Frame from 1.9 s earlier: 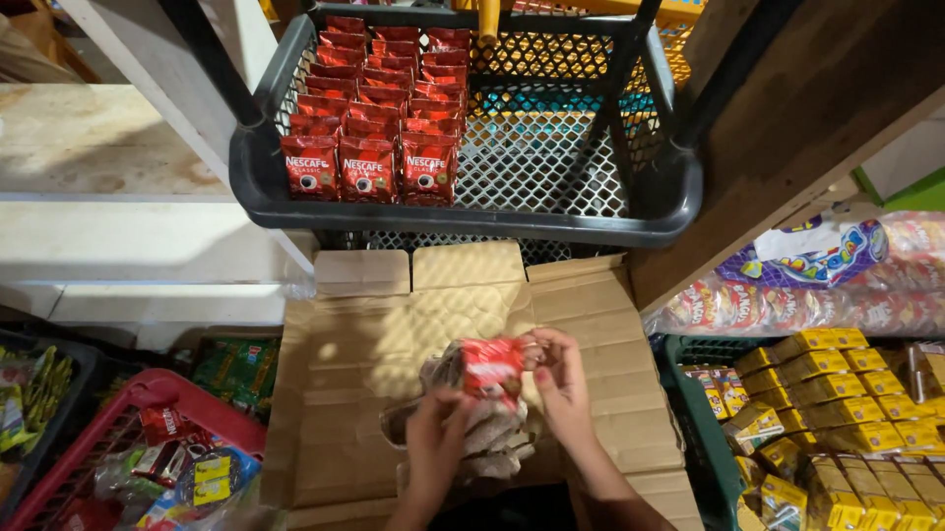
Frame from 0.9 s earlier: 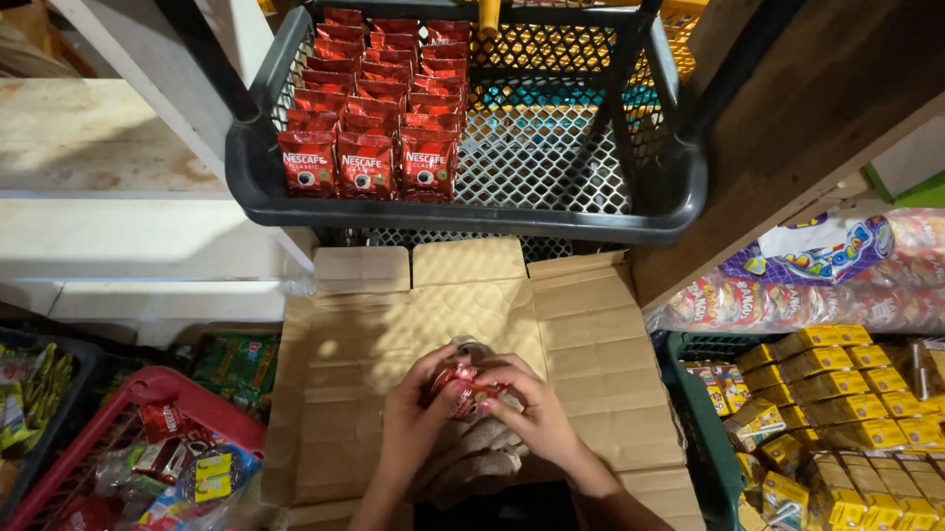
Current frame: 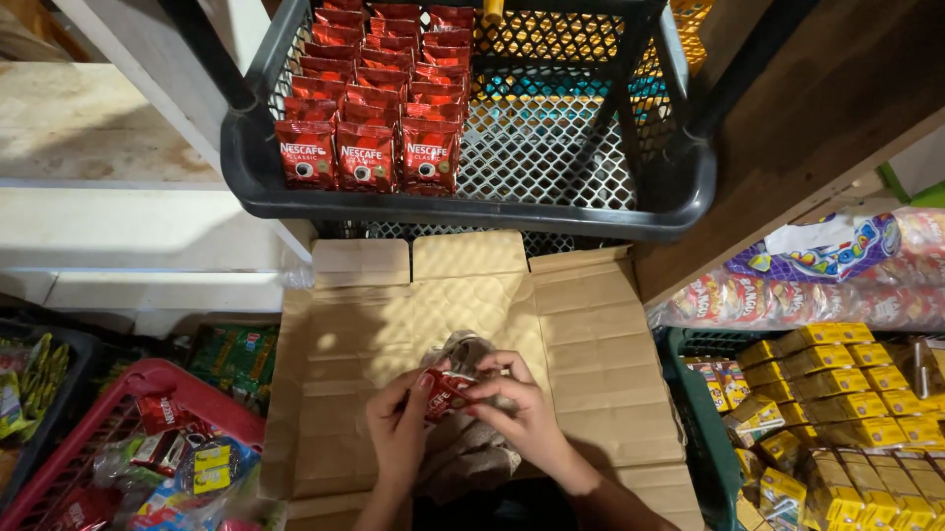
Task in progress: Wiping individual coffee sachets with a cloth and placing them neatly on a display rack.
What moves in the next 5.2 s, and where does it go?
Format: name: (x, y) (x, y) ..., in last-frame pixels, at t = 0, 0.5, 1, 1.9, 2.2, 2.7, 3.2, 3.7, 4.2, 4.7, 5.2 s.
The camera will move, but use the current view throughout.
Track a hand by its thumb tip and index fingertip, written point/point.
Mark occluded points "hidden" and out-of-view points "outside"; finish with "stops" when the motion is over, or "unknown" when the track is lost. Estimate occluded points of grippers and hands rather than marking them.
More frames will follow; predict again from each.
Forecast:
red Nescafe coffee sachet: (444, 394) (457, 392) (465, 411) (470, 376) (457, 372) (449, 378) (461, 376) (482, 335) (509, 281) (558, 49) (527, 52)
left hand: (426, 382)/(437, 368) (430, 383)/(442, 375) (433, 396)/(447, 400) (451, 401)/(456, 379) (429, 385)/(437, 378) (421, 366)/(428, 353) (432, 367)/(437, 335) (484, 364)/(465, 317) (508, 306)/(482, 247) (557, 138)/(518, 69) (535, 87)/(520, 63)
right hand: (470, 411)/(468, 399) (477, 418)/(476, 370) (491, 394)/(473, 376) (487, 395)/(489, 372) (469, 412)/(478, 378) (488, 409)/(483, 388) (490, 388)/(484, 387) (532, 363)/(523, 339) (526, 304)/(532, 285) (565, 81)/(574, 59) (532, 65)/(542, 62)

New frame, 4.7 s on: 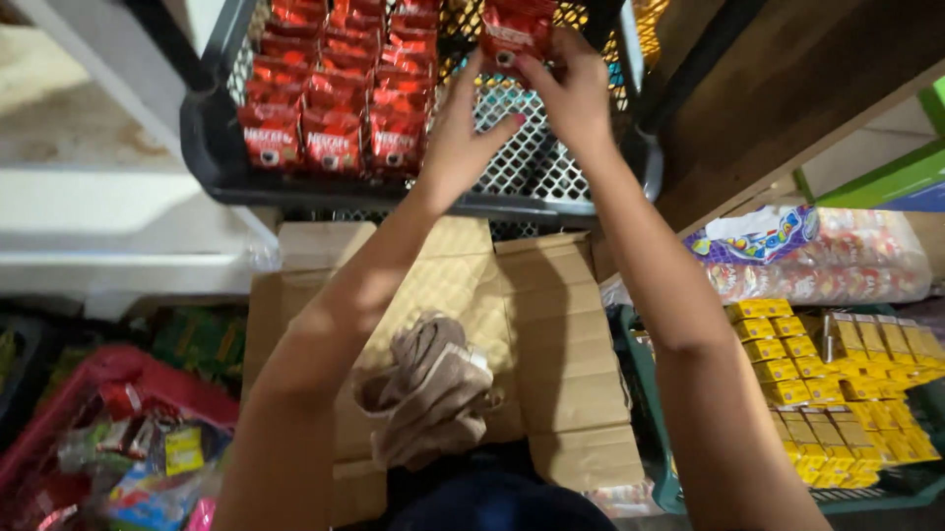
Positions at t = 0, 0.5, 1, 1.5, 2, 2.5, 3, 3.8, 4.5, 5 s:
red Nescafe coffee sachet: (515, 32) (490, 36) hidden hidden hidden (465, 102) stops
red Nescafe coffee sachet: outside outside outside outside outside outside outside outside outside (199, 490)
left hand: (518, 121)/(478, 52) (500, 69)/(485, 44) (492, 93)/(484, 85) (494, 97)/(488, 91) (543, 131)/(535, 96) (435, 353)/(450, 306) (319, 530)/(322, 490) outside outside (153, 508)/(168, 469)
right hand: (524, 64)/(532, 42) (497, 47)/(506, 44) (498, 58)/(512, 82) (547, 96)/(557, 107) (515, 52)/(519, 55) (516, 136)/(511, 116) (344, 470)/(315, 452) outside outside (258, 463)/(226, 452)

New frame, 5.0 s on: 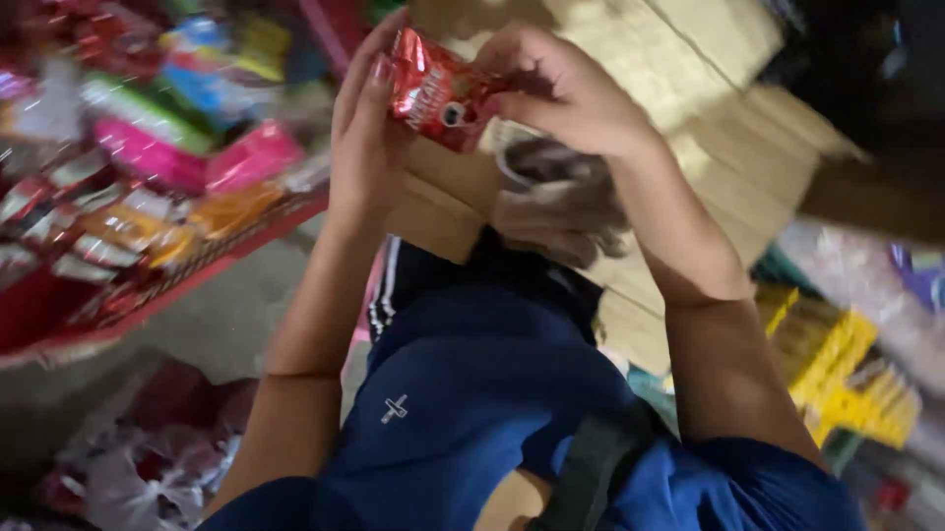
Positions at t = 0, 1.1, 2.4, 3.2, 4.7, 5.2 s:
red Nescafe coffee sachet: (440, 93) (619, 126) (852, 212) (826, 186) (876, 181) (887, 206)
grey-brown wiping cloth: (558, 199) (620, 201) (711, 190) (737, 185) (701, 214) (704, 216)
left hand: (385, 73)/(398, 22) (587, 135)/(568, 103) (755, 191)/(766, 170) (719, 186)/(745, 126) (732, 179)/(767, 110) (740, 203)/(779, 138)
right hand: (498, 107)/(480, 64) (676, 211)/(674, 190) (697, 153)/(707, 118) (714, 143)/(752, 103) (669, 198)/(712, 164) (686, 194)/(720, 167)

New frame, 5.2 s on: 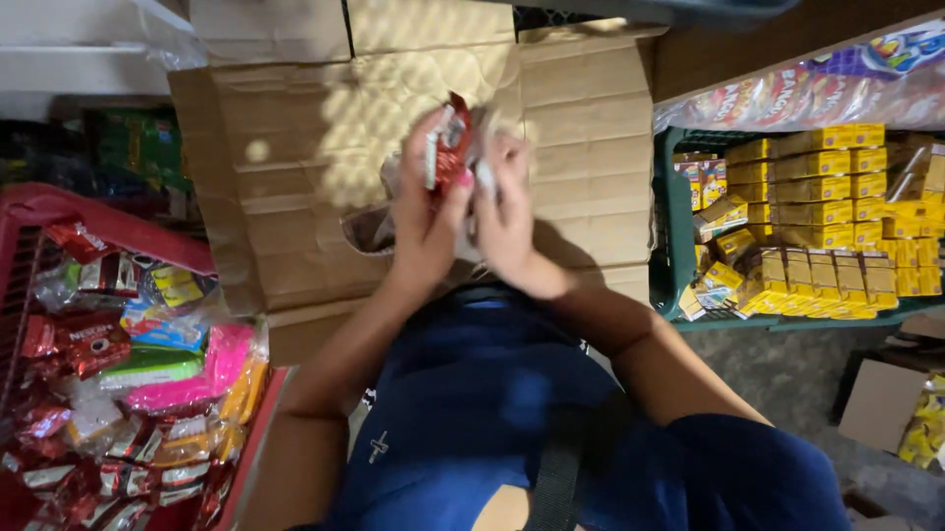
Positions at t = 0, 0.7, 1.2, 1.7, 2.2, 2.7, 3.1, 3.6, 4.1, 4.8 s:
red Nescafe coffee sachet: (449, 145) (463, 195) (441, 211) (451, 204) (402, 139) (399, 150) (396, 149) (398, 143) (404, 147) (413, 175)
grey-brown wiping cloth: (481, 184) (445, 240) (454, 229) (457, 210) (421, 200) (422, 189) (425, 187) (428, 191) (423, 196) (458, 209)
left hand: (464, 171)/(440, 108) (473, 225)/(467, 142) (403, 182)/(412, 150) (412, 205)/(433, 200) (396, 182)/(404, 155) (395, 199)/(408, 171) (397, 178)/(393, 163) (391, 202)/(406, 181) (384, 200)/(416, 211) (392, 178)/(389, 147)
right hand: (475, 170)/(474, 133) (472, 177)/(459, 166) (455, 211)/(445, 168) (464, 166)/(463, 139) (419, 226)/(403, 199) (415, 208)/(398, 169) (409, 211)/(393, 179) (402, 220)/(389, 182) (405, 213)/(387, 177) (491, 126)/(474, 115)

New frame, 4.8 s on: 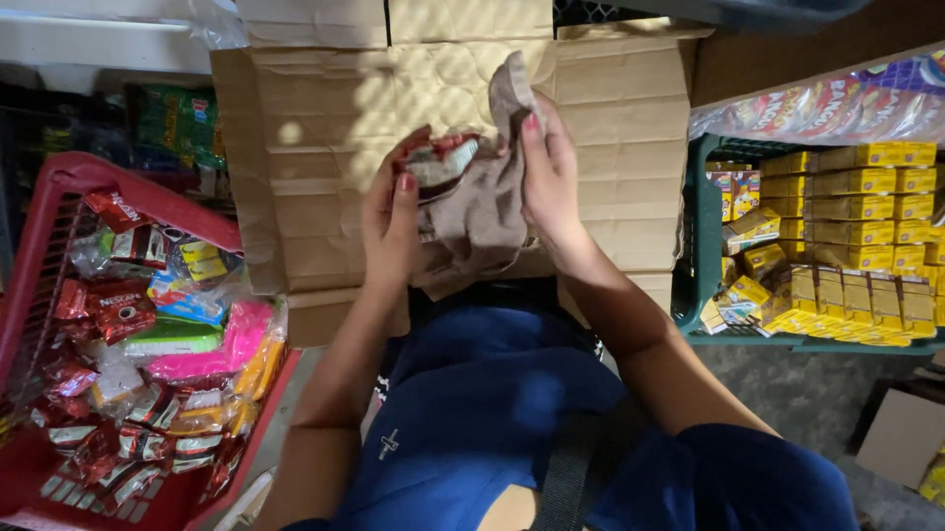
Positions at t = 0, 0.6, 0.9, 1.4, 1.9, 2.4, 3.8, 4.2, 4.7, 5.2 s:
red Nescafe coffee sachet: (440, 162) (432, 198) (424, 205) (434, 208) (429, 213) (465, 237) (421, 200) (420, 205) (416, 205) (383, 153)
grey-brown wiping cloth: (481, 199) (471, 209) (467, 202) (474, 204) (476, 199) (465, 183) (466, 186) (471, 188) (467, 184) (465, 200)
left hand: (419, 164)/(417, 132) (403, 191)/(420, 201) (393, 165)/(428, 200) (409, 179)/(418, 211) (395, 169)/(435, 164) (406, 248)/(428, 205) (387, 157)/(388, 159) (390, 160)/(391, 164) (385, 159)/(387, 164) (306, 139)/(311, 130)
right hand: (522, 115)/(506, 103) (437, 214)/(448, 182) (453, 217)/(459, 197) (453, 200)/(445, 170) (454, 228)/(465, 209) (490, 201)/(479, 203) (433, 222)/(444, 184) (461, 233)/(464, 214) (432, 236)/(448, 201) (474, 201)/(479, 169)

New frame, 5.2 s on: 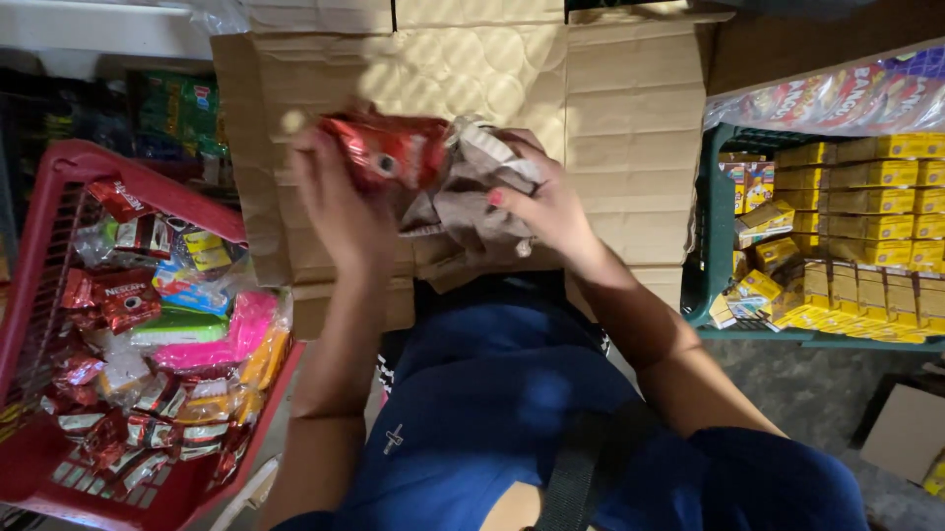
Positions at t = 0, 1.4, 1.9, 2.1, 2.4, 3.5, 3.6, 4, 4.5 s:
red Nescafe coffee sachet: (387, 150) (427, 156) (420, 175) (423, 161) (418, 173) (403, 167) (412, 166) (415, 165) (405, 167)
grey-brown wiping cloth: (470, 199) (478, 177) (479, 165) (478, 155) (476, 164) (474, 200) (474, 197) (473, 193) (462, 188)
left hand: (308, 137)/(314, 127) (388, 164)/(421, 153) (389, 160)/(416, 160) (385, 163)/(415, 152) (366, 155)/(418, 134) (348, 144)/(389, 128) (357, 136)/(398, 118) (394, 169)/(398, 136) (404, 147)/(390, 148)
right hand: (479, 201)/(484, 167) (421, 213)/(408, 199) (445, 169)/(425, 163) (428, 196)/(408, 179) (454, 194)/(424, 182) (476, 162)/(463, 140) (474, 173)/(461, 152) (451, 211)/(462, 148) (438, 210)/(449, 167)

